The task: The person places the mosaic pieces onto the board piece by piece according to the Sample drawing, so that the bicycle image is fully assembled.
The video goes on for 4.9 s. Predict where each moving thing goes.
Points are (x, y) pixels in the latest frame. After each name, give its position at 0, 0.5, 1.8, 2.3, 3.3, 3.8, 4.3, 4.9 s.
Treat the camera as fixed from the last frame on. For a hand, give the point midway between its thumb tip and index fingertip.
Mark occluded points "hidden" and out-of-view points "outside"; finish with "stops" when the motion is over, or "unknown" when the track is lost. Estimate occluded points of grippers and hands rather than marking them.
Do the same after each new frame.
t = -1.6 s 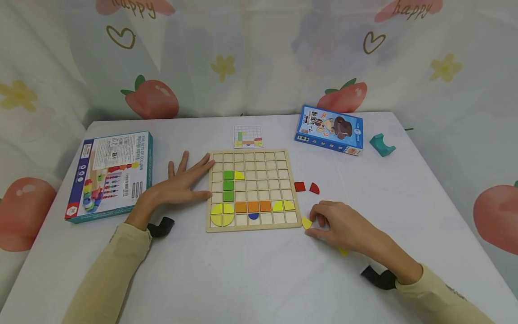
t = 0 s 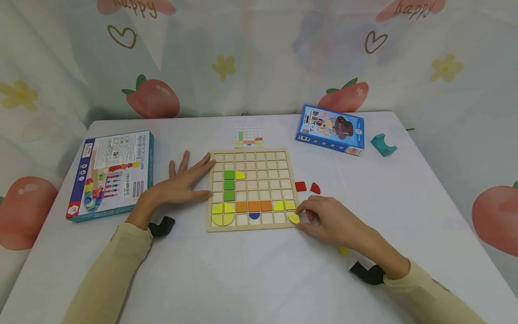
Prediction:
yellow quarter-circle piece: (295, 219) (283, 216) stops
right hand: (306, 222) (294, 220) (292, 220) (291, 220) (306, 219) (327, 227) (338, 239) (350, 250)

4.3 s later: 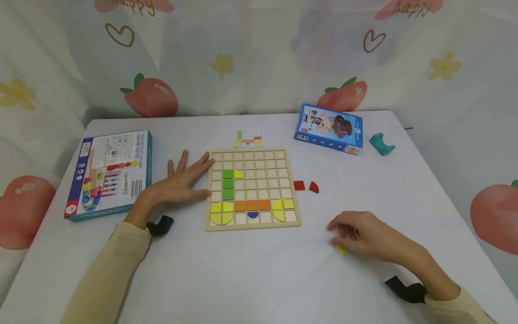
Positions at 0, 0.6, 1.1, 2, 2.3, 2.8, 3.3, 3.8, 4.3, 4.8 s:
yellow quarter-circle piece: (342, 248) (342, 246) (341, 247) (337, 248) (335, 246) (323, 235) (311, 223) (297, 215) (292, 214) (290, 214)
right hand: (337, 238) (349, 248) (347, 249) (343, 251) (341, 249) (331, 237) (318, 226) (305, 219) (300, 217) (299, 217)

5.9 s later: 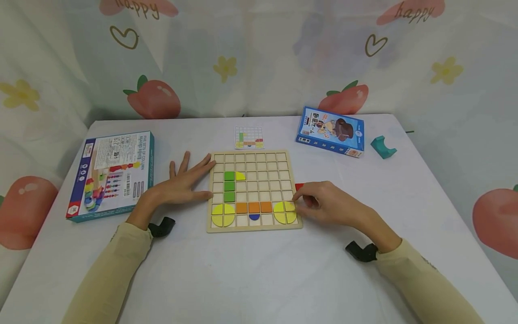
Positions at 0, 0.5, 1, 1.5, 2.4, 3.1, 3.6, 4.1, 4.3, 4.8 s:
red square piece: (299, 186) (301, 188) (300, 188) (300, 188) (300, 187) (296, 191) (289, 194) stops
right hand: (304, 208) (313, 191) (314, 189) (314, 189) (314, 189) (310, 193) (302, 196) (300, 197) (300, 197) (307, 196)

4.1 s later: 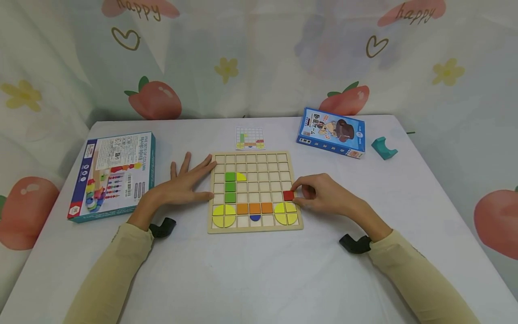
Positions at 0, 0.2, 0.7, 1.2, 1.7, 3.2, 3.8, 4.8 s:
right hand: (301, 198) (301, 198) (308, 197) (319, 195) (324, 191) stops

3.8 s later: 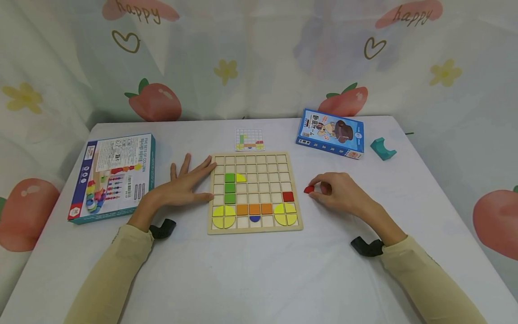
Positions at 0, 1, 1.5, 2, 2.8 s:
red quarter-circle piece: (309, 189) (309, 190) (306, 189) (291, 191) (279, 197)
right hand: (319, 191) (322, 191) (319, 190) (304, 193) (291, 199)

